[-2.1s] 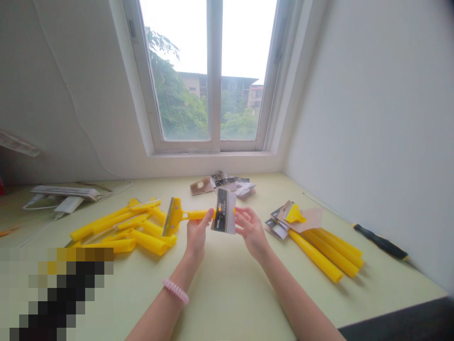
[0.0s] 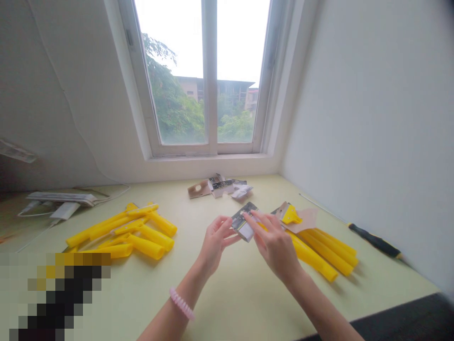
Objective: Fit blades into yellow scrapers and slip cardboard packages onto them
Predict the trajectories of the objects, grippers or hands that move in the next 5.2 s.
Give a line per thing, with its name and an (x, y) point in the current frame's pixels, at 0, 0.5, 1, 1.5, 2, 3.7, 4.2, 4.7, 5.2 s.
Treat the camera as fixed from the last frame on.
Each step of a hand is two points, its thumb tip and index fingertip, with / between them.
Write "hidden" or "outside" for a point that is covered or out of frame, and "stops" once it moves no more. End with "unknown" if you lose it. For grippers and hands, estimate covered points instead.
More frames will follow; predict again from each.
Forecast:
yellow scraper: (268, 234) (380, 260) (326, 233) (319, 231) stops
black and white cardboard package: (245, 221) (341, 227) (288, 217) (281, 209) stops
yellow scraper: (158, 221) (158, 221) (158, 221) (158, 221) (158, 221) (168, 187) (231, 198) (224, 217) (218, 244)
black and white cardboard package: (242, 191) (242, 191) (242, 191) (242, 191) (241, 192) hidden (216, 223) (221, 234) (215, 218)
left hand: (232, 220)/(235, 222) (246, 234)/(252, 232) (272, 235)/(271, 220) (219, 234)/(222, 226) (213, 234)/(217, 226) unknown
right hand: (259, 230)/(244, 212) (355, 237)/(346, 220) (294, 226)/(283, 213) (296, 231)/(281, 205) (243, 205)/(236, 200) (178, 204)/(179, 201) (219, 208)/(219, 212) (219, 227)/(222, 231) (221, 216)/(216, 221)

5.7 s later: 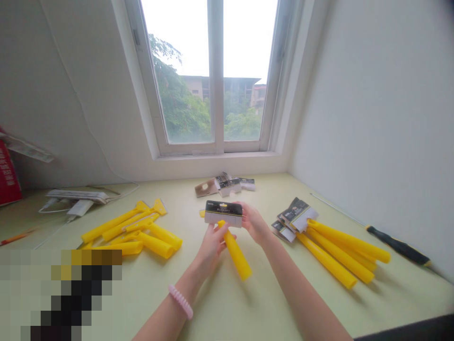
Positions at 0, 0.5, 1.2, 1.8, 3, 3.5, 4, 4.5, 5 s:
yellow scraper: (231, 244) (224, 242) (252, 261) (287, 262) (299, 239) stops
black and white cardboard package: (223, 214) (231, 207) (228, 230) (258, 237) (270, 217) stops
yellow scraper: (161, 234) (161, 234) (161, 234) (161, 234) (201, 222) (197, 215) (194, 205) (208, 215) (217, 226)
black and white cardboard package: (230, 186) (230, 186) (230, 186) (230, 186) (230, 186) (228, 199) (206, 234) (218, 242) (215, 245)
left hand: (228, 223)/(225, 217) (230, 223)/(228, 214) (225, 227)/(226, 228) (238, 236)/(241, 235) (206, 225)/(200, 213) (204, 214)/(200, 210) (200, 207)/(195, 199) (218, 221)/(213, 216) (224, 228)/(225, 225)
right hand: (238, 203)/(232, 204) (240, 209)/(242, 199) (239, 224)/(236, 209) (277, 248)/(253, 233) (225, 194)/(232, 177) (233, 194)/(227, 195) (228, 236)/(220, 241) (225, 233)/(218, 236) (227, 235)/(217, 234)

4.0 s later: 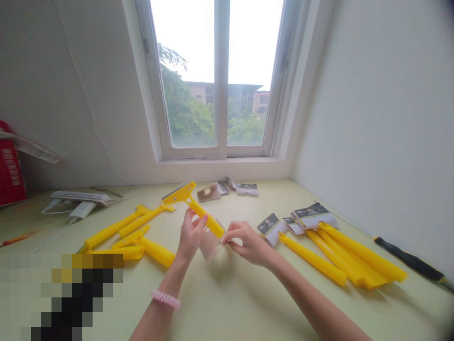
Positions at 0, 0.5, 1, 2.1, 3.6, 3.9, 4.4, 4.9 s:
yellow scraper: (199, 211) (212, 222) (222, 234) (217, 228) (257, 258) (290, 260) (301, 255) (298, 248)
black and white cardboard package: (212, 243) (224, 252) (221, 255) (228, 233) (228, 244) (259, 238) (265, 231) (262, 221)
left hand: (204, 214)/(198, 205) (222, 228)/(217, 223) (228, 236)/(229, 233) (225, 241)/(223, 221) (224, 234)/(226, 223) (254, 229)/(259, 217) (250, 221)/(252, 215) (164, 226)/(158, 229)
right hand: (232, 245)/(224, 250) (229, 241)/(222, 244) (231, 244)/(221, 242) (233, 243)/(234, 212) (277, 269)/(258, 238) (279, 274)/(263, 241) (273, 251)/(266, 233) (262, 238)/(252, 224)

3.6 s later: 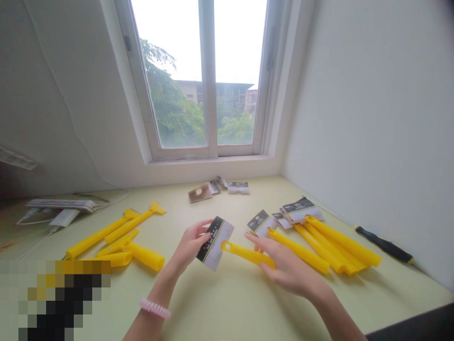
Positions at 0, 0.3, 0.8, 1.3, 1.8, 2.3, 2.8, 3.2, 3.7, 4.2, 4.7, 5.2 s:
yellow scraper: (245, 254) (277, 253) (289, 247) (285, 240) (275, 237) stops
black and white cardboard package: (215, 242) (246, 234) (254, 226) (250, 217) stops
yellow scraper: (140, 254) (140, 254) (140, 254) (140, 257) (139, 260) (168, 243) (163, 223) (174, 219) (182, 223) (182, 227) (186, 228) (198, 235)
brown-backed cardboard package: (200, 193) (200, 193) (200, 193) (200, 193) (200, 193) (199, 211) (198, 235) (199, 231) (199, 249) (198, 250) (200, 251) (203, 238)
left hand: (213, 233)/(215, 221) (242, 225)/(248, 214) (240, 218)/(242, 212) (153, 229)/(147, 232) (159, 234)/(151, 237) (171, 241)/(167, 228) (167, 219)/(164, 211) (173, 221)/(169, 205) (193, 228)/(188, 223) (188, 223)/(187, 222) (192, 224)/(191, 222) (201, 235)/(203, 235)
right hand: (265, 262)/(247, 234) (267, 267)/(251, 237) (262, 245)/(255, 228) (251, 234)/(242, 221) (201, 212)/(198, 202) (201, 224)/(201, 222) (209, 247)/(206, 234) (210, 254)/(207, 242) (216, 243)/(211, 246) (218, 236)/(214, 240) (217, 232)/(215, 235) (216, 228)/(216, 218)

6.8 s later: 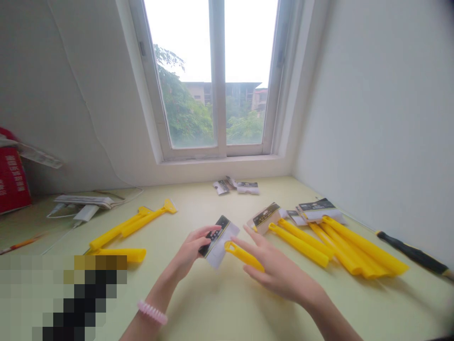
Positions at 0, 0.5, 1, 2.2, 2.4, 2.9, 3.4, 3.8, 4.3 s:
yellow scraper: (246, 258) (275, 270) (289, 240) hidden hidden (299, 247) stops
brown-backed cardboard package: (219, 242) (255, 249) (263, 217) (279, 207) stops
yellow scraper: (147, 220) (147, 220) (147, 220) (216, 222) (218, 222) (197, 206) (222, 213) (233, 220) (245, 218)
black and white cardboard package: (248, 188) (248, 188) (248, 188) (242, 188) (241, 188) (242, 225) (245, 232) (242, 227) (241, 219)
left hand: (211, 242)/(218, 225) (229, 241)/(234, 222) (194, 227)/(196, 221) (221, 228)/(217, 230) (217, 229)/(221, 232) (201, 214)/(200, 208) (234, 218)/(233, 222) (239, 230)/(242, 233) (234, 227)/(233, 217)
right hand: (249, 267)/(235, 238) (266, 262)/(238, 237) (261, 233)/(254, 215) unknown

